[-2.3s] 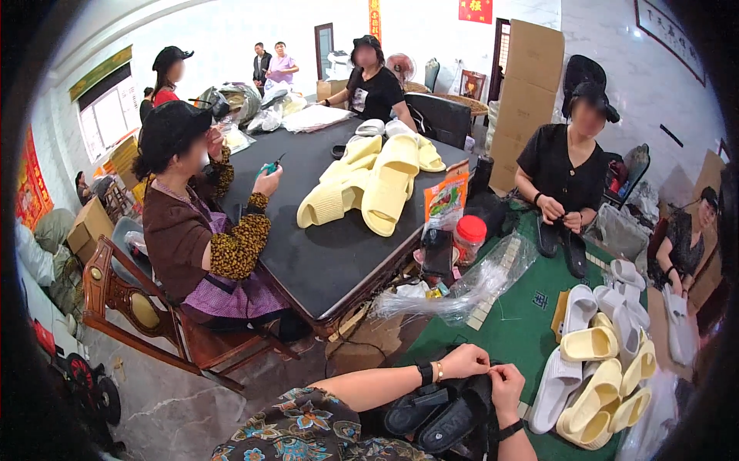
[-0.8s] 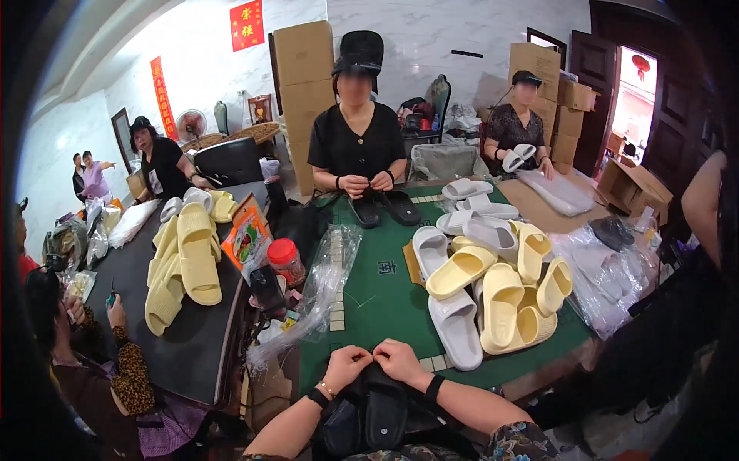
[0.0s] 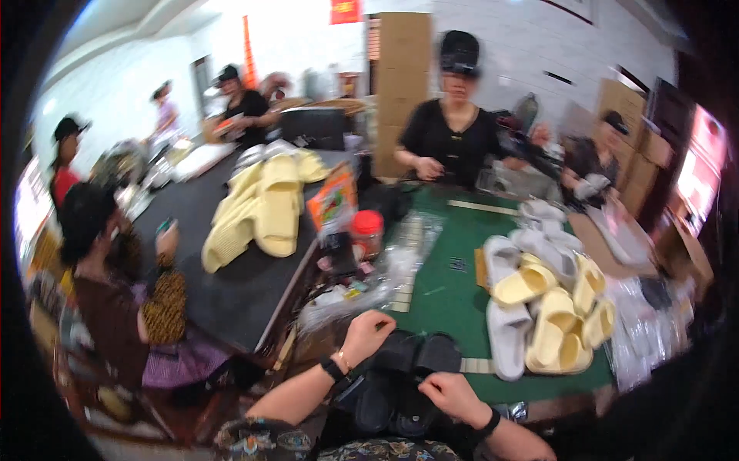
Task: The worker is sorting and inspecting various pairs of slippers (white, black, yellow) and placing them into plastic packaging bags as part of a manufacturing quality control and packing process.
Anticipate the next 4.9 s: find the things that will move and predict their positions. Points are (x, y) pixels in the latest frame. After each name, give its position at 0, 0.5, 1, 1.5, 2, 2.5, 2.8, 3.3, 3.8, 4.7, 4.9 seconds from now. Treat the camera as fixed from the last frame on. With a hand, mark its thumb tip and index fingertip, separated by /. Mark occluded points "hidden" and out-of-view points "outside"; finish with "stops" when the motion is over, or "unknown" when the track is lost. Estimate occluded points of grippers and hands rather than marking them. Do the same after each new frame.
pair of black slippers: (404, 380) (412, 378) (533, 297) (556, 293) stops
yellow slipper: (277, 226) (277, 226) (273, 226) (290, 280) (360, 370) (365, 352) (390, 367) (399, 379) (406, 347) (399, 373) (399, 373)
yellow slipper: (281, 180) (281, 180) (275, 180) (340, 213) (437, 350) (457, 338) (436, 353) (437, 355) (439, 378) stops
left hand: (388, 324)/(388, 321) (248, 257)/(238, 252) (272, 241)/(273, 239) (267, 302)/(274, 285) (327, 370)/(338, 363) (335, 384)/(345, 384) (370, 376)/(371, 371) (417, 365)/(422, 361) (425, 368)/(422, 365) (337, 321)/(335, 323) (329, 323)/(329, 323)
right hand: (420, 386)/(424, 387) (402, 382)/(427, 386) (536, 311)/(546, 321) (496, 319)/(504, 310) (491, 335)/(483, 338) (492, 360)/(488, 363) (460, 395)/(467, 403) (482, 394)/(483, 395) (473, 376)/(476, 359) (473, 376)/(473, 364) (478, 378)/(477, 369)

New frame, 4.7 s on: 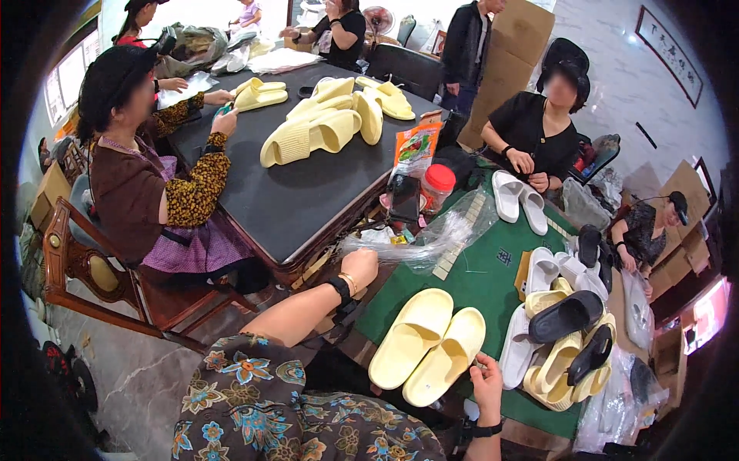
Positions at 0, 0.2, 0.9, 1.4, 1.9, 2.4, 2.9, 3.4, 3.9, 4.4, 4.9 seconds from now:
thin clear plastic tie: hidden hidden hidden (414, 381) (400, 398) (400, 399) (430, 363) (488, 336) (471, 324) (454, 312) (450, 317)
left hand: (375, 262)/(370, 263) (367, 261)/(366, 261) (364, 299)/(361, 298) (395, 378)/(403, 373) (378, 411)/(378, 404) (386, 422)/(385, 416) (414, 361)/(408, 358) (417, 296)/(412, 294) (426, 292)/(424, 293) (449, 309)/(449, 303) (448, 314)/(447, 311)
right hand: (473, 370)/(478, 359) (476, 374)/(479, 365) (469, 365)/(486, 347) (430, 393)/(432, 384) (413, 411)/(413, 402) (414, 411)/(413, 402) (441, 386)/(444, 368) (490, 344)/(490, 346) (485, 333)/(489, 338) (457, 318)/(459, 318) (454, 321)/(456, 321)

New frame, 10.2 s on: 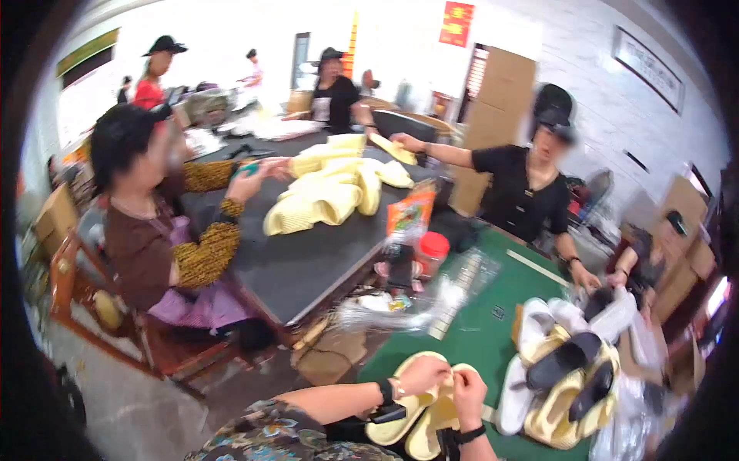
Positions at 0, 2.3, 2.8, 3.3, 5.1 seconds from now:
yellow slipper: (291, 216) (291, 216) (291, 216) (291, 216) (453, 398)
yellow slipper: (335, 202) (335, 202) (335, 202) (335, 202) (526, 372)
left hand: (447, 375)/(447, 373) outside unknown
right hand: (457, 377)/(460, 371) (509, 385)/(513, 390) (443, 412)/(451, 415) (445, 414)/(452, 419) (544, 381)/(534, 369)

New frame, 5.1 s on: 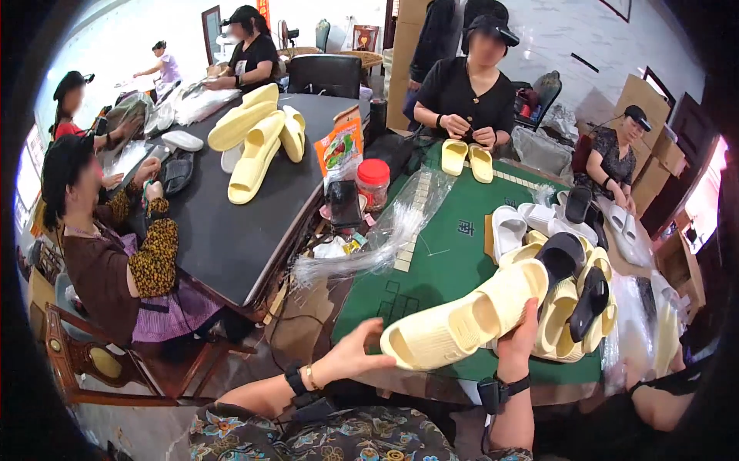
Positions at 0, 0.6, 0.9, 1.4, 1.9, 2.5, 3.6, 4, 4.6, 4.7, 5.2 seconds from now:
yellow slipper: (433, 339) (348, 332) (395, 342) (386, 337) (388, 341) (388, 341) (386, 338) (388, 339) (386, 337) (386, 336) (387, 343)
yellow slipper: (508, 294) (482, 329) (442, 338) (427, 343) stops
thin clear plastic tie: hidden hidden hidden hidden hidden (321, 339) (395, 409) (407, 381) (405, 360) (408, 358) (422, 339)
left hand: (396, 359)/(382, 322) (299, 301)/(303, 288) (394, 299)/(382, 280) (381, 332)/(381, 306) (363, 287)/(357, 282) (299, 342)/(297, 342) (371, 393)/(381, 388) (376, 367)/(385, 362) (376, 360)/(389, 351) (378, 361)/(392, 352) (361, 296)/(356, 309)
right hand: (533, 298)/(519, 285) (528, 304)/(524, 298) (475, 304)/(477, 294) (448, 341)/(453, 310) (455, 332)/(457, 316) (450, 328)/(448, 316) (425, 414)/(430, 411) (424, 405)/(435, 407) (418, 383)/(429, 387) (419, 370)/(429, 374) (442, 344)/(442, 338)

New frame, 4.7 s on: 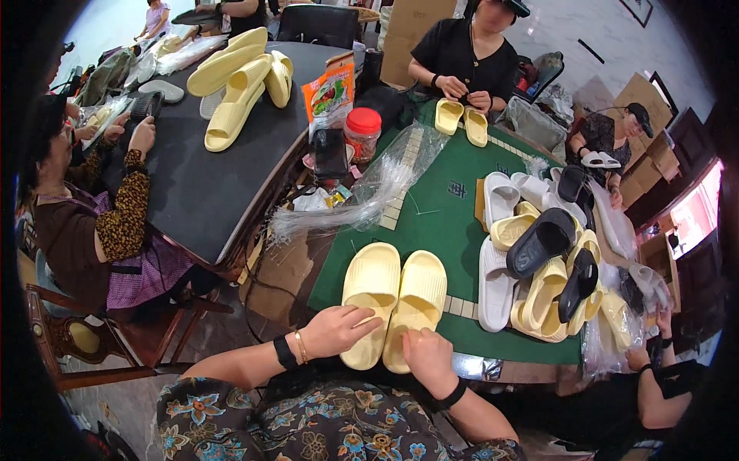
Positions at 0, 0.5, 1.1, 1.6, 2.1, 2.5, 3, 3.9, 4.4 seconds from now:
yellow slipper: (417, 305) (418, 311) (419, 320) stops
thin clear plastic tie: (391, 325) (407, 304) (436, 263) (408, 257) (407, 259) (407, 260) (407, 256) (405, 259) (404, 267)
left hand: (360, 327)/(376, 318) (343, 254)/(338, 267) (365, 251)/(363, 248) (402, 255)/(404, 250) (401, 259)/(401, 255) (401, 260)/(401, 256) (403, 256)/(401, 255) (400, 260)/(398, 257) (399, 268)/(397, 264)
right hand: (403, 338)/(413, 342) (428, 312)/(429, 305) (443, 265)/(447, 267) (414, 264)/(416, 262) (412, 264)/(415, 262) (411, 266)/(413, 263) (412, 263)/(414, 261) (410, 265)/(412, 263) (408, 271)/(409, 270)

